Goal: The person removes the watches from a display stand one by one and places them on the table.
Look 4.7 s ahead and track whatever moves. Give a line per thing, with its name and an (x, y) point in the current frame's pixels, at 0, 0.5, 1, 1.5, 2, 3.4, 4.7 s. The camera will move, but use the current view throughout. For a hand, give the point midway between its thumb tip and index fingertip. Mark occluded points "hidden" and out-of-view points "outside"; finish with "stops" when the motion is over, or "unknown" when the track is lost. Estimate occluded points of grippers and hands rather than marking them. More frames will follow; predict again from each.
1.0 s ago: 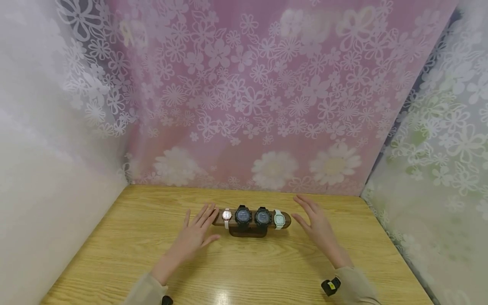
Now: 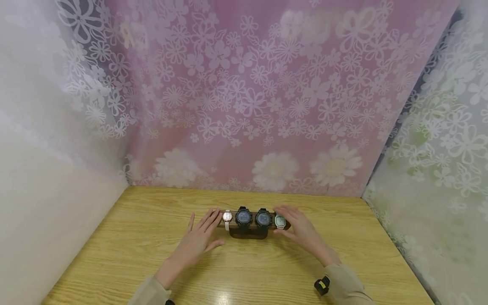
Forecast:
pale green digital watch: (280, 221) (279, 221) (280, 221) (288, 221) (301, 220) (324, 228) (311, 233)
right hand: (279, 219) (279, 220) (280, 221) (289, 220) (301, 217) (326, 227) (312, 231)

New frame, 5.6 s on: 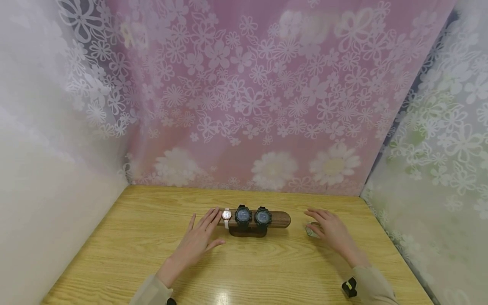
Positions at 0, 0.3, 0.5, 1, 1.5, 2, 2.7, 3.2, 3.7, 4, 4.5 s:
black digital sports watch: (262, 217) (262, 217) (262, 217) (262, 217) (262, 217) (262, 218) (269, 219) (277, 219) (284, 219) (288, 220) (306, 218)
right hand: (311, 218) (307, 216) (301, 213) (280, 210) (267, 215) (262, 218) (269, 218) (276, 218) (283, 219) (288, 219) (305, 218)

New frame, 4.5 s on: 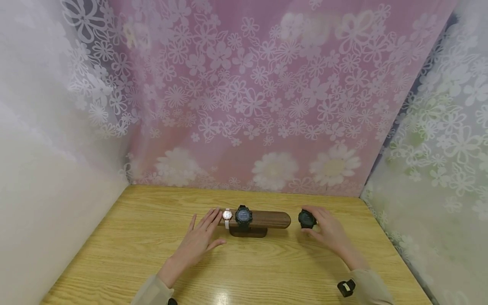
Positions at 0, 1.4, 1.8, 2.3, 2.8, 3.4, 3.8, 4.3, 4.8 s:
black digital sports watch: (307, 219) (344, 224) (346, 227) (342, 231) (341, 230) (346, 230) stops
right hand: (305, 218) (346, 221) (349, 227) (344, 230) (344, 229) (336, 217) (324, 213) (303, 212) (279, 220)

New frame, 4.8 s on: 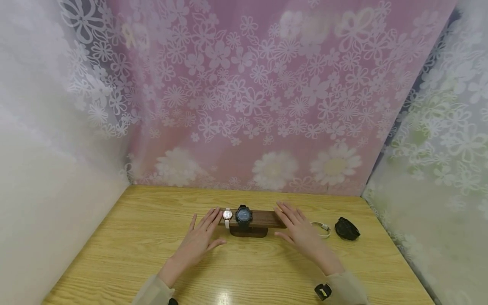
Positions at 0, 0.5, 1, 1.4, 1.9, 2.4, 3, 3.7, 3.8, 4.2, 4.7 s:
small white analog watch: (227, 216) (227, 216) (227, 216) (227, 216) (228, 215) (223, 216) (214, 216) (194, 214) (191, 214) (178, 214) (172, 220)
right hand: (280, 220) (269, 228) stops

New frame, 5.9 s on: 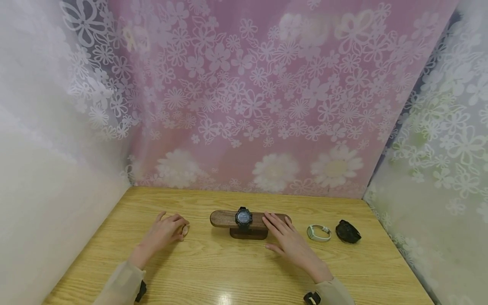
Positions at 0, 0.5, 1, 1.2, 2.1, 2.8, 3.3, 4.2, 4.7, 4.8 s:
black digital sports watch: (243, 218) (243, 218) (243, 218) (243, 218) (243, 218) (244, 218) (241, 218) (231, 218) (224, 218) (220, 218)
left hand: (192, 231) (193, 225) (199, 220) (207, 218) (249, 216) (254, 218) (250, 218) (241, 219) (233, 218) (231, 218)

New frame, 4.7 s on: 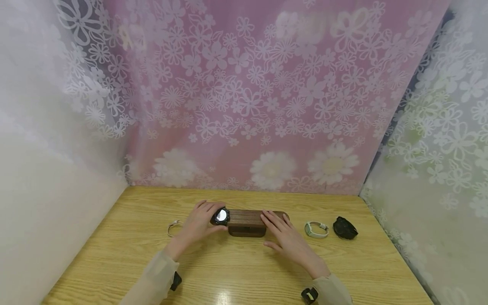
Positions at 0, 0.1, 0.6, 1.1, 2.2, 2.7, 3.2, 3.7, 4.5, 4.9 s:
black digital sports watch: (222, 216) (219, 216) (212, 216) (202, 213) (173, 208) (154, 209) (145, 214) (145, 224) (150, 227) (148, 229)
left hand: (232, 216) (229, 216) (221, 216) (212, 212) (183, 208) (165, 208) (156, 212) (155, 223) stops

